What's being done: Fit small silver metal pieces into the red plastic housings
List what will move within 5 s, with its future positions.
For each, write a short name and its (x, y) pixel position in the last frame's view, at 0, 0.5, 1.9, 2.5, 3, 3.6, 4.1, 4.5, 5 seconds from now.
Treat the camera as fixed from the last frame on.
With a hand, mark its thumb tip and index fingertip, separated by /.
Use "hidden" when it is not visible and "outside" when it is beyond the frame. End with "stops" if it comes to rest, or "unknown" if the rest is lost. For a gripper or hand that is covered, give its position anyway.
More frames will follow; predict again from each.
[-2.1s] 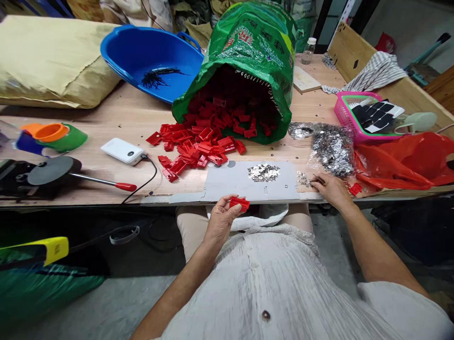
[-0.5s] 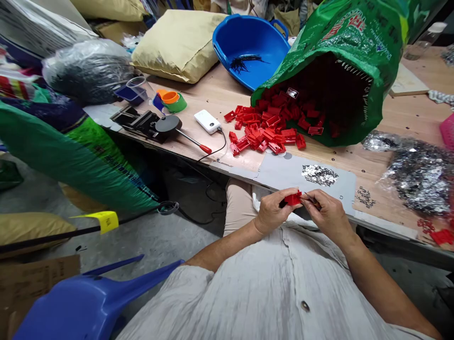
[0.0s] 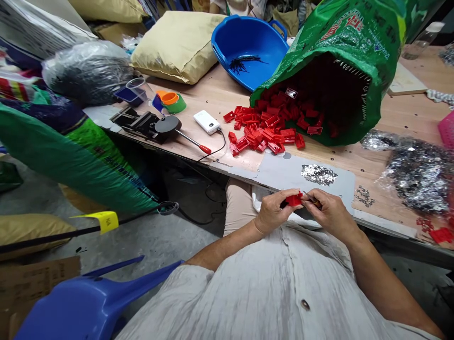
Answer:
red plastic housing: (294, 199) (294, 200) (295, 201) (293, 203) (285, 189) (283, 188) (289, 185) stops
small yellow-handled screwdriver: (314, 201) (314, 201) (313, 197) (309, 197) (318, 177) (320, 174) (314, 188) (312, 193) (313, 192)
left hand: (302, 207)/(301, 192) (303, 208)/(301, 194) (305, 209)/(301, 196) (300, 215)/(296, 198) (289, 194)/(281, 183) (288, 193)/(281, 183) (291, 188)/(289, 173) (293, 188)/(293, 174) (296, 191)/(295, 177)
right hand: (306, 201)/(306, 205) (306, 202)/(307, 206) (301, 199)/(309, 199) (301, 206)/(304, 204) (315, 180)/(313, 181) (316, 177)/(316, 178) (304, 187)/(302, 187) (299, 193)/(297, 195) (302, 194)/(299, 189)

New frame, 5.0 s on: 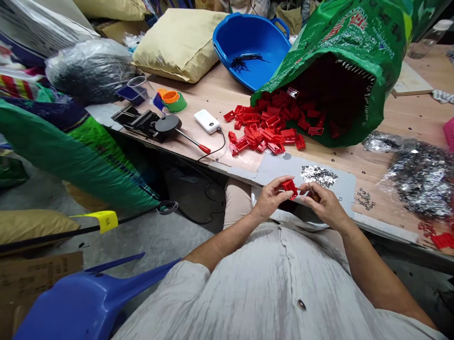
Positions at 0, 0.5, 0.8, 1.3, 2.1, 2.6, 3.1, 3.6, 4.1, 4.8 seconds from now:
red plastic housing: (289, 188) (285, 184) (285, 184) (286, 184) (289, 192) (289, 195) (272, 200) hidden hidden hidden
red plastic housing: (300, 142) (300, 142) (300, 142) (300, 142) (300, 142) (300, 142) (300, 142) (303, 146) (292, 200) (296, 197)
small yellow-handled screwdriver: (312, 195) (305, 192) (304, 193) (297, 194) (302, 197) (303, 196) (303, 200) (304, 203) (305, 206) (376, 207)
left hand: (294, 193)/(294, 179) (292, 192)/(294, 180) (292, 193)/(296, 180) (290, 191)/(295, 182) (285, 184)/(282, 190) (285, 187)/(285, 193) (281, 203)/(276, 197) (284, 206)/(283, 206) (291, 199)/(290, 192) (295, 200)/(290, 190)
right hand: (301, 197)/(298, 191) (301, 194)/(295, 190) (299, 193)/(293, 191) (296, 192)/(291, 193) (297, 199)/(290, 186) (299, 195)/(290, 192) (300, 168)/(298, 159) (307, 152)/(303, 150) (299, 209)/(292, 205) (368, 207)/(367, 206)

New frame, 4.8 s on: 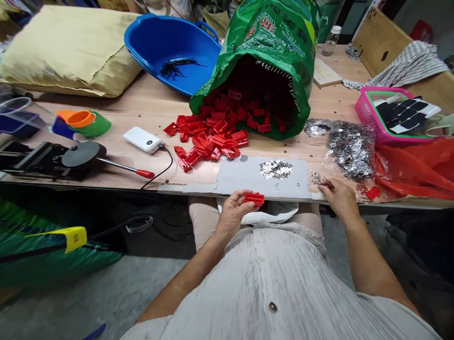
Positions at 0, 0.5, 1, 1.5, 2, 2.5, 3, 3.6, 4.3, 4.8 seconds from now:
red plastic housing: (254, 199) (253, 199) (254, 199) (249, 204) (245, 205) (253, 209) (255, 213) (252, 208) (242, 202) (239, 200)
small yellow-handled screwdriver: (326, 184) (330, 181) (319, 183) (272, 199) (278, 192) (271, 194) (273, 201) (271, 197) (274, 171) (276, 172)
left hand: (255, 203)/(251, 193) (259, 206)/(252, 194) (259, 206)/(254, 193) (260, 206)/(257, 195) (257, 208)/(254, 197) (260, 212)/(261, 202) (266, 217)/(263, 205) (258, 214)/(252, 202) (248, 205)/(242, 195) (242, 200)/(242, 189)
right hand: (321, 186)/(320, 185) (326, 182)/(326, 181) (309, 185)/(309, 183) (266, 200)/(263, 200) (270, 195)/(265, 194) (260, 202)/(270, 201) (264, 209)/(272, 204) (264, 204)/(267, 201) (271, 174)/(271, 175) (274, 174)/(272, 173)

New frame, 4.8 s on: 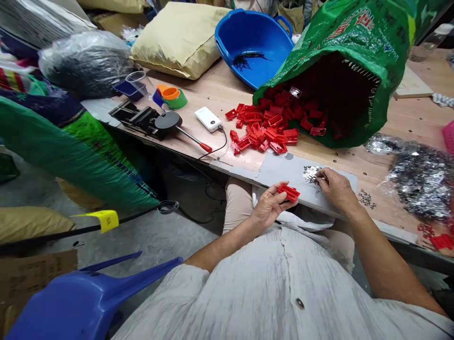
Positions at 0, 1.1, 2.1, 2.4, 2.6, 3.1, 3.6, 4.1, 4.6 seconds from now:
red plastic housing: (288, 193) (292, 195) (286, 181) (290, 182) (291, 184) (286, 183) stops
small yellow-handled screwdriver: (321, 178) (312, 202) (308, 189) (309, 187) (308, 187) (309, 183) (301, 191) (298, 190) (295, 192)
left hand: (288, 194)/(287, 183) (296, 201)/(296, 185) (293, 192)/(292, 180) (295, 192)/(291, 178) (296, 195)/(293, 181) (294, 192)/(291, 179) (289, 190)/(295, 177) (288, 190)/(292, 180) (290, 190)/(291, 181)
right hand: (319, 179)/(316, 177) (297, 208)/(297, 207) (300, 190)/(298, 186) (299, 187)/(302, 189) (299, 188)/(302, 189) (306, 185)/(300, 182) (298, 191)/(293, 188) (297, 191)/(292, 190) (294, 192)/(290, 190)

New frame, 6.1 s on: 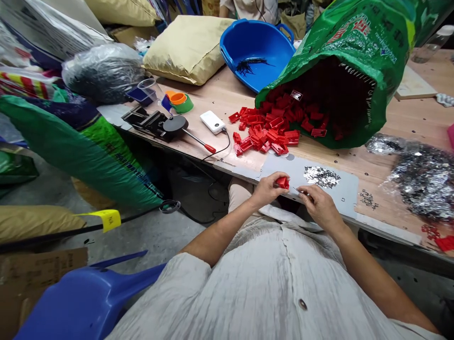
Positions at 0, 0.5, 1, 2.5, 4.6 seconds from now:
red plastic housing: (282, 182) (283, 184) (283, 185) (288, 203) hidden
small yellow-handled screwdriver: (305, 194) (295, 193) (293, 194) (308, 201) (375, 189)
left hand: (290, 192)/(289, 179) (289, 193)/(293, 182) (290, 192)/(291, 182) (289, 197)/(282, 201) (253, 163)/(249, 149)
right hand: (301, 195)/(297, 191) (295, 192)/(291, 190) (294, 193)/(289, 194) (307, 199)/(297, 194) (356, 187)/(358, 185)

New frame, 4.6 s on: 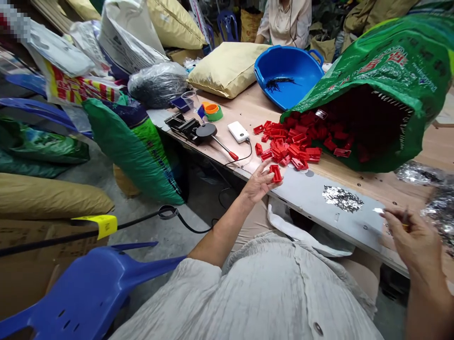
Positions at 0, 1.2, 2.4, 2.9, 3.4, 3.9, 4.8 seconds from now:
red plastic housing: (275, 174) (305, 206) (309, 214) (312, 220) (316, 220) (316, 223) (304, 205)
small yellow-handled screwdriver: (405, 220) (331, 208) (341, 211) (331, 213) (335, 215) (334, 221) (341, 201)
left hand: (275, 174)/(271, 160) (305, 199)/(314, 196) (312, 206)/(319, 201) (317, 215)/(321, 210) (326, 231)/(327, 217) (321, 232)/(325, 221) (307, 209)/(306, 193)
right hand: (383, 214)/(384, 212) (325, 207)/(322, 207) (329, 211)/(322, 208) (318, 216)/(325, 218) (324, 217)/(330, 220) (323, 223)/(324, 220) (335, 201)/(333, 201)

